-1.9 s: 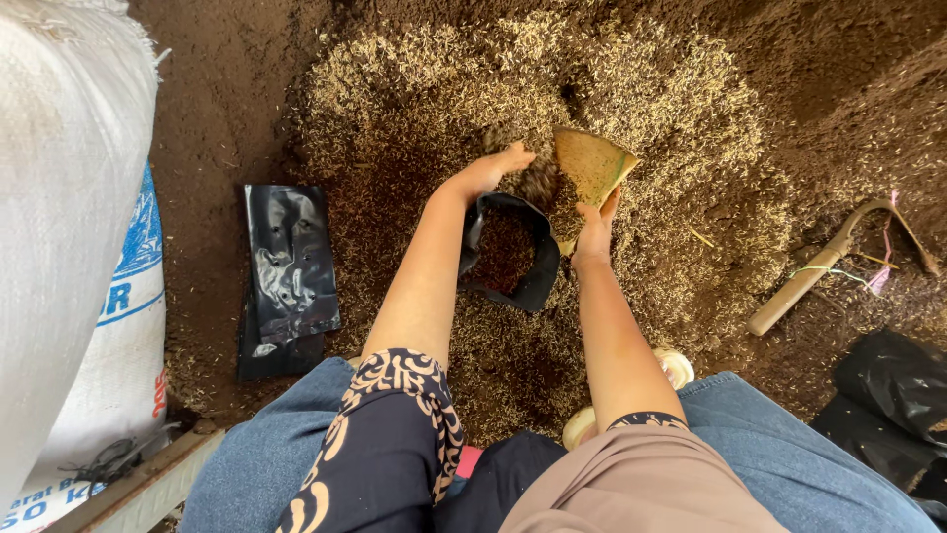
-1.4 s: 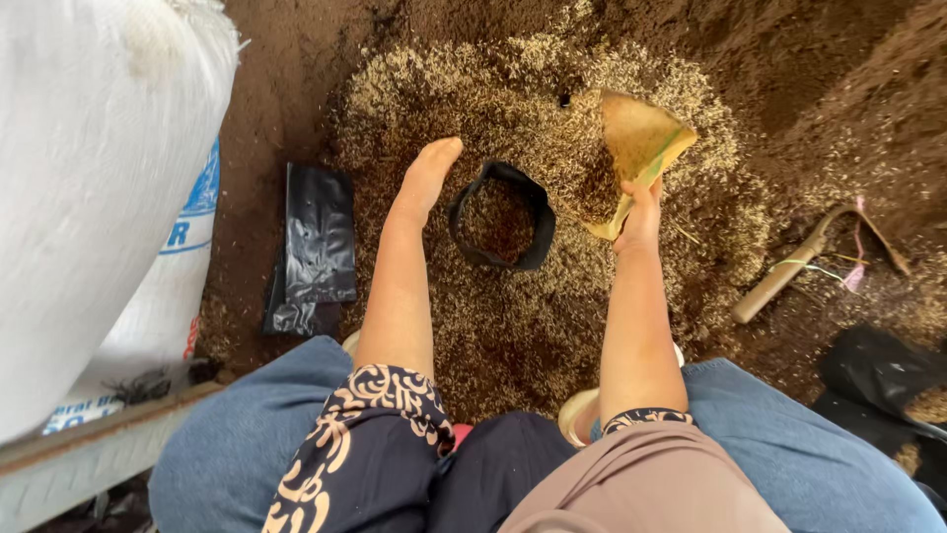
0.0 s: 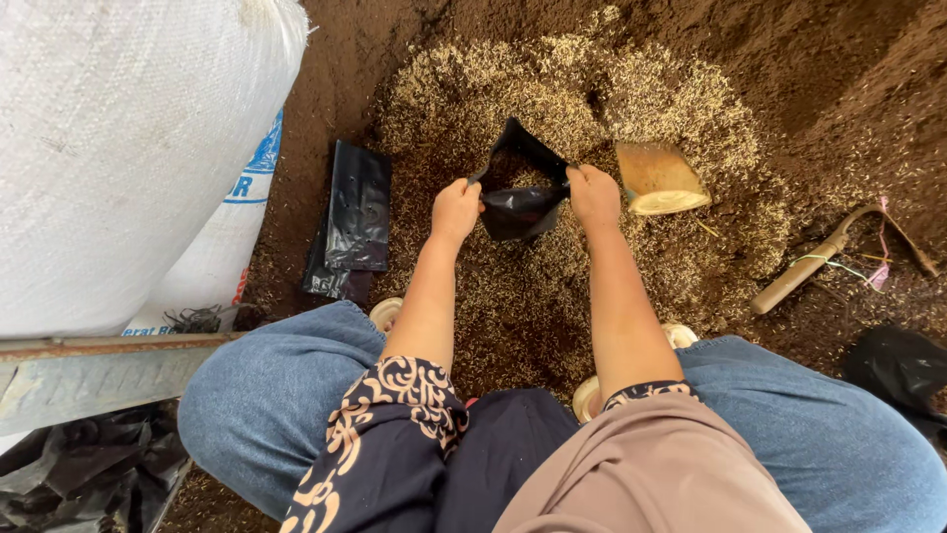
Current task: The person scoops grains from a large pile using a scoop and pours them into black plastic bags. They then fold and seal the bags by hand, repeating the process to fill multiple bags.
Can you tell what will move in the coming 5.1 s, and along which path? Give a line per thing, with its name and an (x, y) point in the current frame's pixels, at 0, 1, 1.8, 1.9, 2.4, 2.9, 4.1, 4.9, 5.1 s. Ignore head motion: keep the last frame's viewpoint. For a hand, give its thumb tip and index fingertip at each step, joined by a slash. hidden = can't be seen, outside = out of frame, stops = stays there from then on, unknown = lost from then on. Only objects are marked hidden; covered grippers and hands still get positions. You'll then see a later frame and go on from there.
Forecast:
cut plastic scoop, teal and yellow: (660, 178) (660, 178) (660, 178) (660, 178) (660, 178) (660, 178) (557, 238) (529, 231) (568, 318)
black plastic bag: (521, 185) (518, 201) (854, 227) (939, 236) outside hidden hidden hidden hidden
left hand: (475, 188)/(477, 203) (475, 195)/(465, 216) (561, 174)/(566, 192) (550, 172)/(554, 185) (559, 183)/(560, 193) (528, 199)/(525, 209) (542, 247)/(515, 195) (495, 240)/(488, 206) (467, 254)/(467, 217)
right hand: (571, 170)/(574, 184) (565, 170)/(598, 169) outside/(932, 230) outside outside outside (543, 220)/(540, 203) (547, 265)/(530, 205) (575, 335)/(547, 290)

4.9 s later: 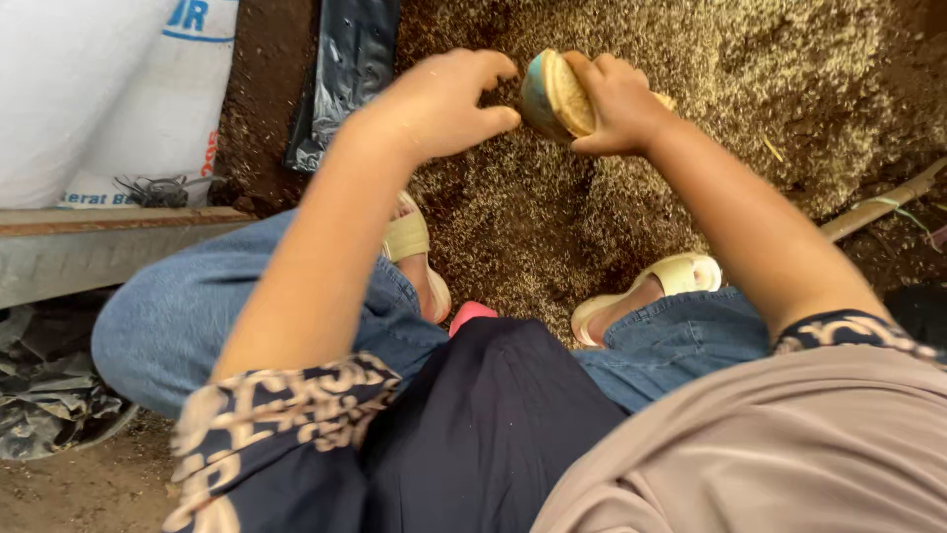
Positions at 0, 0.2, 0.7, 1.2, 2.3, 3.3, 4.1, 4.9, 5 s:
cut plastic scoop, teal and yellow: (559, 98) (587, 219) (575, 101) (470, 173) outside (825, 50) (812, 41) stops
left hand: (511, 117)/(509, 62) (468, 139)/(474, 80) (478, 165)/(481, 107) (398, 126)/(393, 67) (392, 37)/outside (481, 35)/(433, 19) (531, 66)/(529, 59) (538, 31)/(539, 50) (528, 26)/(530, 43)
right hand: (574, 150)/(568, 60) (592, 243)/(569, 183) (593, 154)/(578, 63) (463, 190)/(453, 119) outside (741, 45)/(747, 73) (602, 58)/(597, 65) (573, 62)/(575, 63) (585, 71)/(581, 81)

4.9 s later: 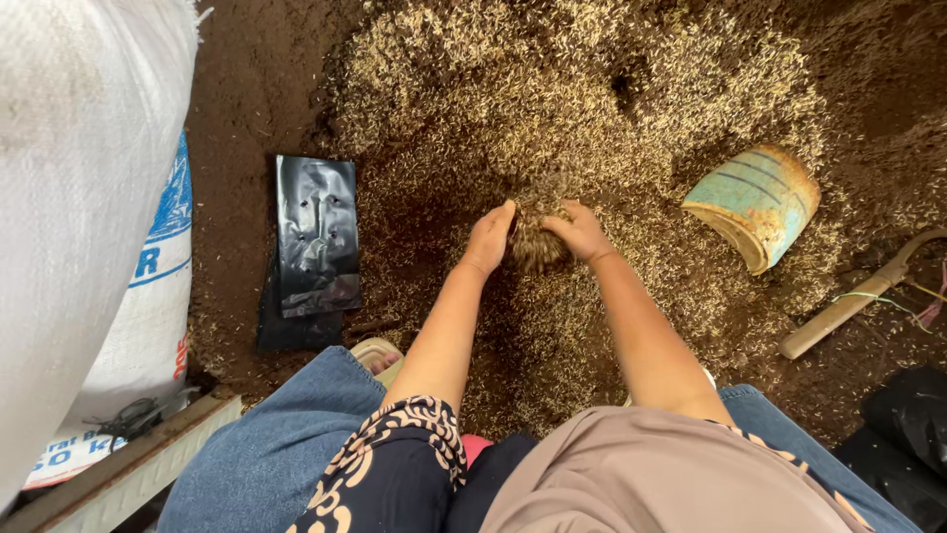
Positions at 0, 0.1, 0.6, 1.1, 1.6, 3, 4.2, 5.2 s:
left hand: (511, 201)/(511, 206) (501, 199)/(503, 204) (465, 146)/(423, 145) (520, 192)/(517, 194) (475, 153)/(432, 124) (486, 186)/(443, 156) (460, 218)/(413, 186) (459, 218)/(410, 185)
right hand: (546, 219)/(546, 213) (558, 227)/(554, 230) (605, 134)/(646, 138) (540, 207)/(545, 205) (570, 139)/(607, 100) (547, 173)/(576, 141) (410, 140)/(408, 117) (514, 122)/(511, 127)

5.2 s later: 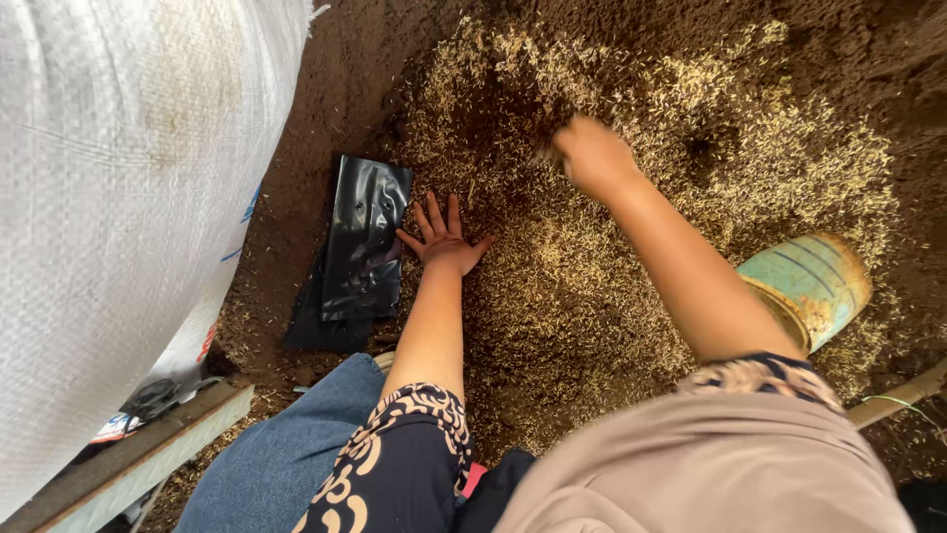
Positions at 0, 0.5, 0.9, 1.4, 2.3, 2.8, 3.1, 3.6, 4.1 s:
left hand: (497, 237)/(451, 193) (493, 241)/(447, 198) (509, 203)/(470, 183) (569, 217)/(550, 213) (528, 220)/(483, 190) (537, 217)/(493, 191) stops
right hand: (576, 153)/(570, 156) (557, 220)/(580, 208) (635, 219)/(642, 220) (578, 219)/(600, 206) (600, 165)/(654, 131) (595, 257)/(594, 245) (742, 205)/(787, 172) (752, 189)/(737, 171) (813, 210)/(871, 168)

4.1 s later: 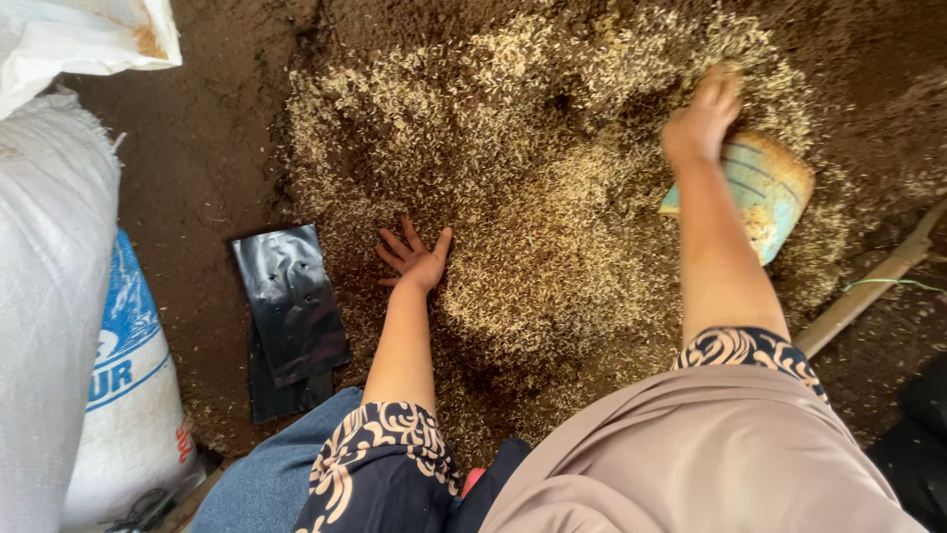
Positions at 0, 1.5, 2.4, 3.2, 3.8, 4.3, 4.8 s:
left hand: (452, 234)/(406, 223) (448, 232)/(403, 224) (440, 230)/(458, 235) (431, 203)/(420, 193) (484, 294)/(473, 266) (404, 299)/(368, 302) (433, 281)/(426, 264)
right hand: (690, 123)/(726, 61) (588, 215)/(562, 207) (472, 243)/(478, 232) (435, 204)/(471, 175) (499, 297)/(490, 265) (582, 250)/(612, 229) (499, 269)/(502, 241)

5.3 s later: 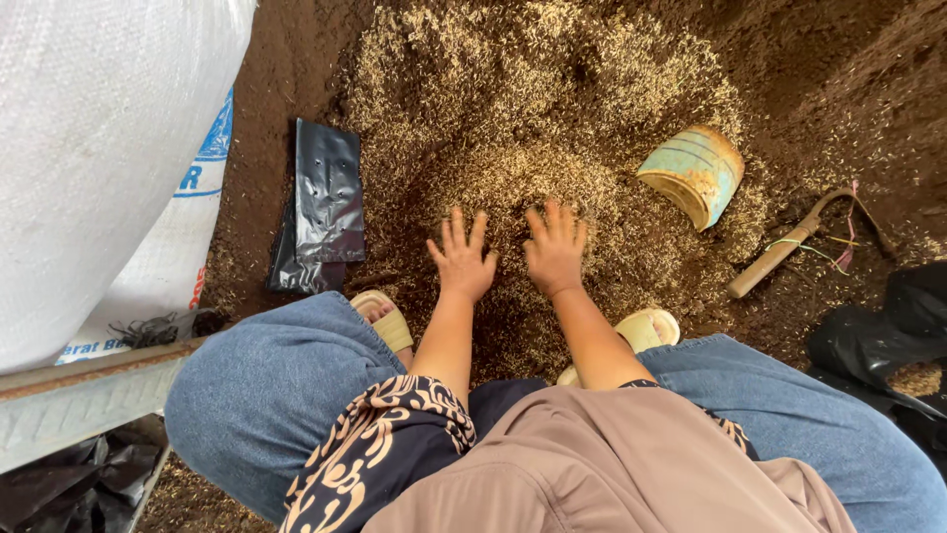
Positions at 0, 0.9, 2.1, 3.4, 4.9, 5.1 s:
black plastic bag: (329, 192) (329, 192) (471, 170) (471, 180) (503, 185) (508, 221)
left hand: (491, 253)/(477, 213) (365, 240)/(311, 241) (437, 168)/(441, 167) (494, 166)/(493, 157) (473, 171)/(490, 179) (506, 179)/(507, 202)
right hand: (527, 244)/(528, 214) (486, 245)/(476, 222) (541, 177)/(506, 202) (505, 176)/(502, 154) (501, 177)/(507, 191) (541, 167)/(536, 183)

